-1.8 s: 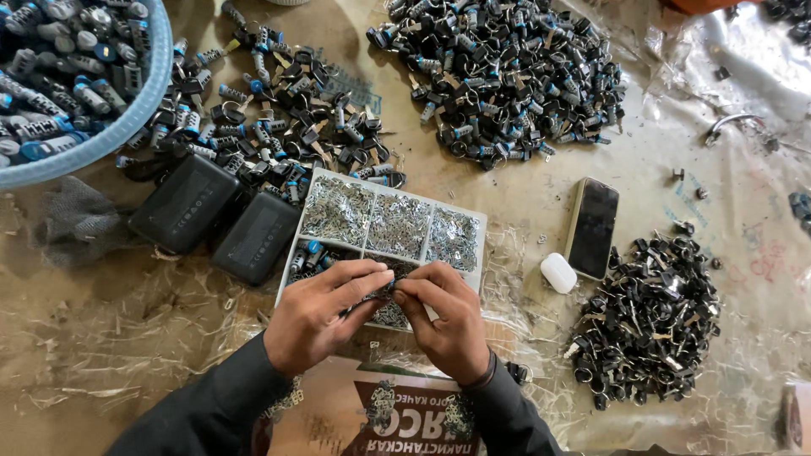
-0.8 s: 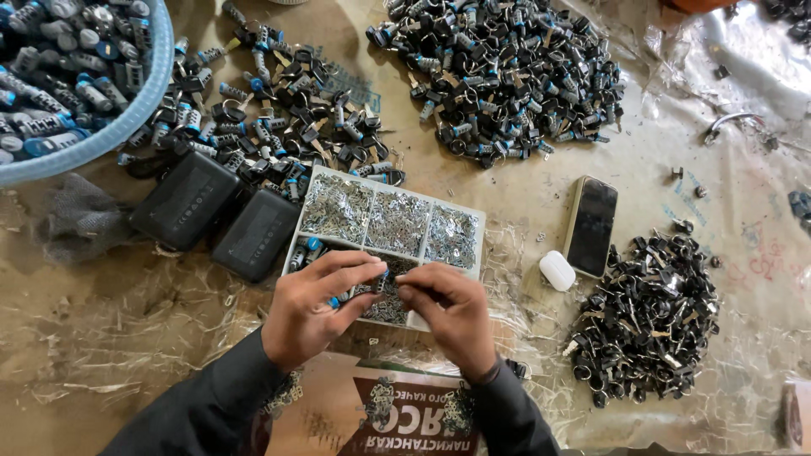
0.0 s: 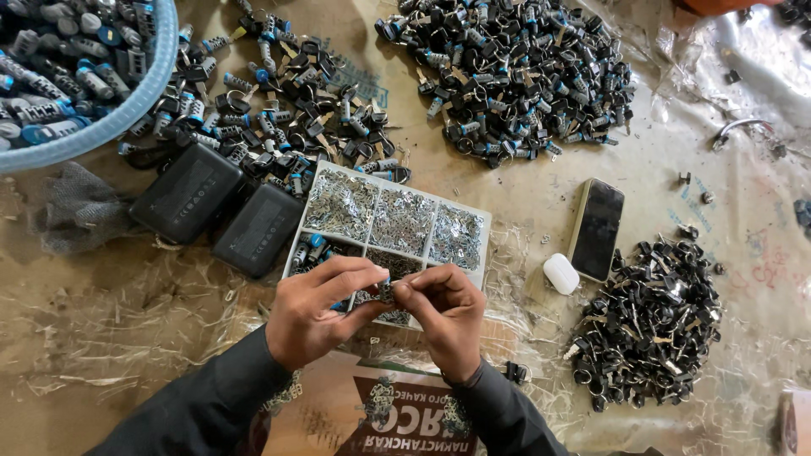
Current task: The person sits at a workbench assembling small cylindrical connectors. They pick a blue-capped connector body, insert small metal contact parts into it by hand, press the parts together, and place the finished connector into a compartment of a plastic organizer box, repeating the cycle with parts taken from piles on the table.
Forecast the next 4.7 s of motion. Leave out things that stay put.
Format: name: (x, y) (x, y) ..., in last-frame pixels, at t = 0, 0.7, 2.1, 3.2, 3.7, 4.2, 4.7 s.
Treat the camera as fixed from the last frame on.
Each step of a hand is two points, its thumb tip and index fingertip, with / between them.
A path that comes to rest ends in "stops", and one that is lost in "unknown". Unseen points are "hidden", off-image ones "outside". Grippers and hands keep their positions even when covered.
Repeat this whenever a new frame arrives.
right hand: (405, 290)/(415, 287) (408, 292)/(420, 291) (405, 291)/(423, 292) (407, 270)/(413, 264) (405, 286)/(401, 281) (403, 289)/(404, 282) (401, 293)/(405, 282)

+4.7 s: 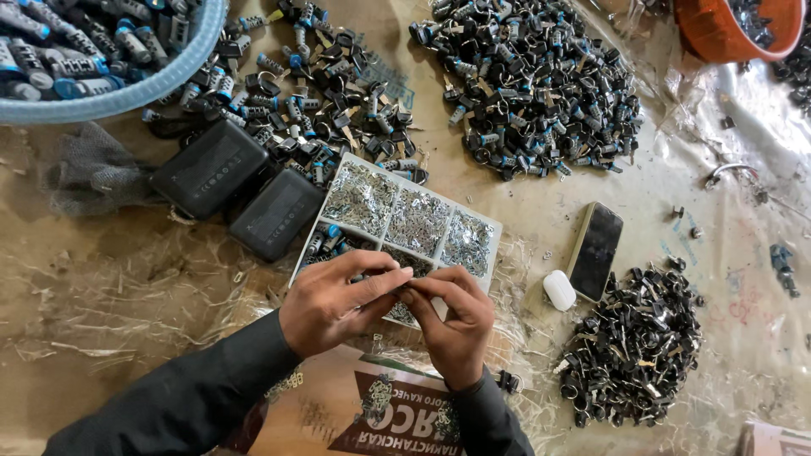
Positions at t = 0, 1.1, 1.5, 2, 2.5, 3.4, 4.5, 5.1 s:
left hand: (392, 300)/(408, 272) (398, 293)/(406, 259) (402, 292)/(406, 259) (400, 295)/(407, 265) (402, 296)/(400, 263) (405, 283)/(407, 254) (402, 298)/(402, 271) (403, 300)/(402, 271)
right hand: (407, 294)/(413, 284) (427, 270)/(425, 270) (417, 280)/(413, 275) (429, 275)/(426, 270) (422, 280)/(417, 283) (418, 263)/(424, 257) (416, 276)/(422, 283) (419, 275)/(423, 283)

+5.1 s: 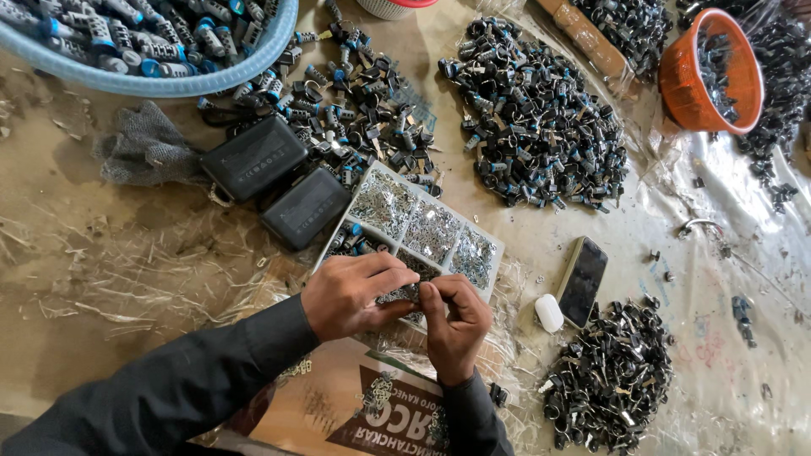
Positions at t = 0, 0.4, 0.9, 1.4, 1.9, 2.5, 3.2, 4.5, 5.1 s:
blue-capped metal cylinder: (414, 293) (411, 293) (415, 299) (352, 341) (271, 395) outside outside outside outside
left hand: (411, 305)/(413, 278) (408, 308)/(413, 280) (410, 313)/(418, 279) outside (279, 410)/(263, 370) outside outside outside/(324, 438) outside
right hand: (426, 285)/(429, 293) (417, 297)/(421, 296) (465, 308)/(465, 297) outside outside outside outside outside outside

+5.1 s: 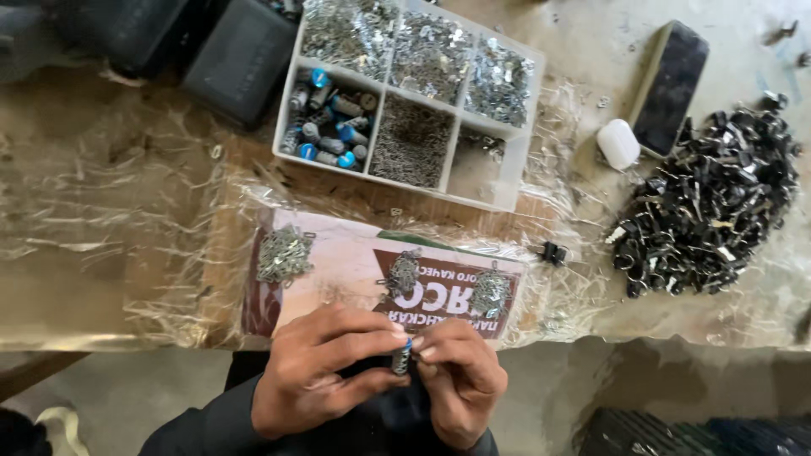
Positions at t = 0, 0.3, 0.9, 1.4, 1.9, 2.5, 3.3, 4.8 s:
blue-capped metal cylinder: (403, 356) (400, 357) (240, 318) (371, 361) (401, 355) (408, 370) (418, 368) (239, 348)
left hand: (397, 376)/(397, 338) (394, 375)/(400, 339) (255, 337)/(213, 300) (357, 379)/(354, 331) (398, 381)/(394, 334) (397, 380)/(402, 353) (416, 390)/(418, 347) (261, 359)/(217, 326)
right hand: (419, 359)/(425, 354) (411, 363)/(420, 349) (290, 337)/(312, 271) (383, 383)/(390, 373) (438, 354)/(450, 347) (407, 378)/(419, 367) (431, 380)/(446, 368) (294, 346)/(314, 291)

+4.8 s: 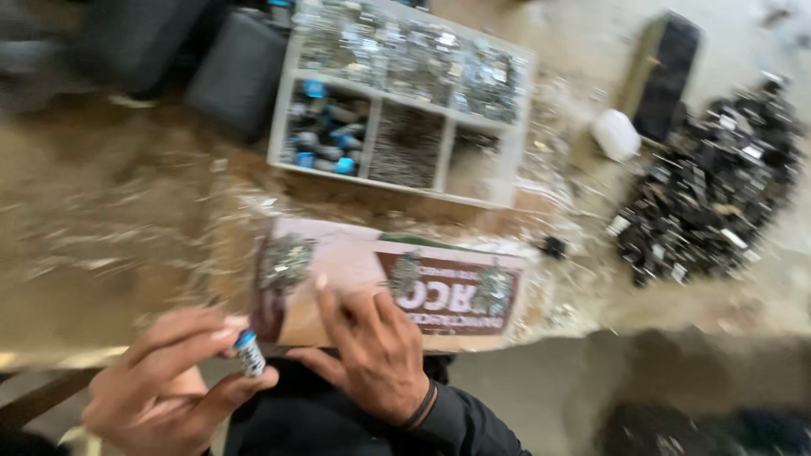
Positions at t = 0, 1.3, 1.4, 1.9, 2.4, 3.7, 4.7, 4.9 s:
blue-capped metal cylinder: (250, 353) (400, 367) (402, 367) (397, 370) (356, 350) (410, 364) (419, 322) (428, 328)
black-headed keys on a ring: (553, 247) (553, 247) (553, 247) (553, 247) (553, 247) (553, 247) (556, 310) (479, 335)
left hand: (271, 364)/(227, 333) (390, 381)/(395, 346) (389, 380)/(398, 346) (385, 385)/(394, 351) (356, 366)/(345, 330) (400, 382)/(403, 345) (409, 335)/(417, 312) (417, 340)/(425, 317)
right hand: (304, 350)/(321, 295) (413, 377)/(421, 370) (415, 379)/(423, 371) (409, 384)/(419, 366) (371, 358)/(388, 317) (420, 380)/(427, 365) (557, 315)/(564, 300) (473, 346)/(486, 329)

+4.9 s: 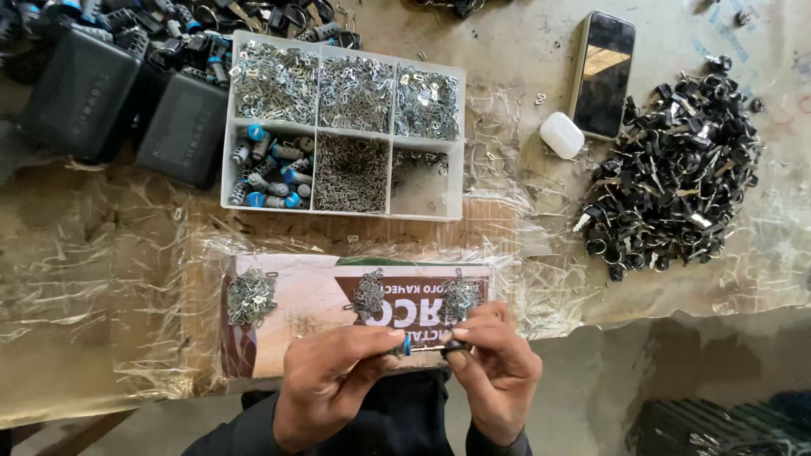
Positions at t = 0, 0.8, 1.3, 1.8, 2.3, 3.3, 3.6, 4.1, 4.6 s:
blue-capped metal cylinder: (398, 346) (378, 345) hidden hidden hidden hidden hidden hidden hidden
black-headed keys on a ring: (451, 347) (399, 350) hidden hidden hidden hidden hidden hidden hidden
black-headed keys on a ring: hidden hidden hidden hidden (467, 305) (434, 315) (542, 233) (515, 233) (519, 239)
left hand: (389, 359)/(394, 335) (361, 356)/(356, 338) (318, 321)/(304, 292) (331, 270)/(352, 294) (390, 341)/(387, 301) (405, 311)/(395, 300) (296, 226)/(296, 201) (292, 178)/(288, 153) (401, 341)/(412, 306)
right hand: (449, 358)/(460, 340) (407, 350)/(405, 333) (467, 253)/(459, 198) (625, 122)/(647, 109) (476, 311)/(486, 292) (438, 315)/(442, 299) (520, 230)/(532, 219) (497, 233)/(510, 218) (449, 324)/(458, 303)

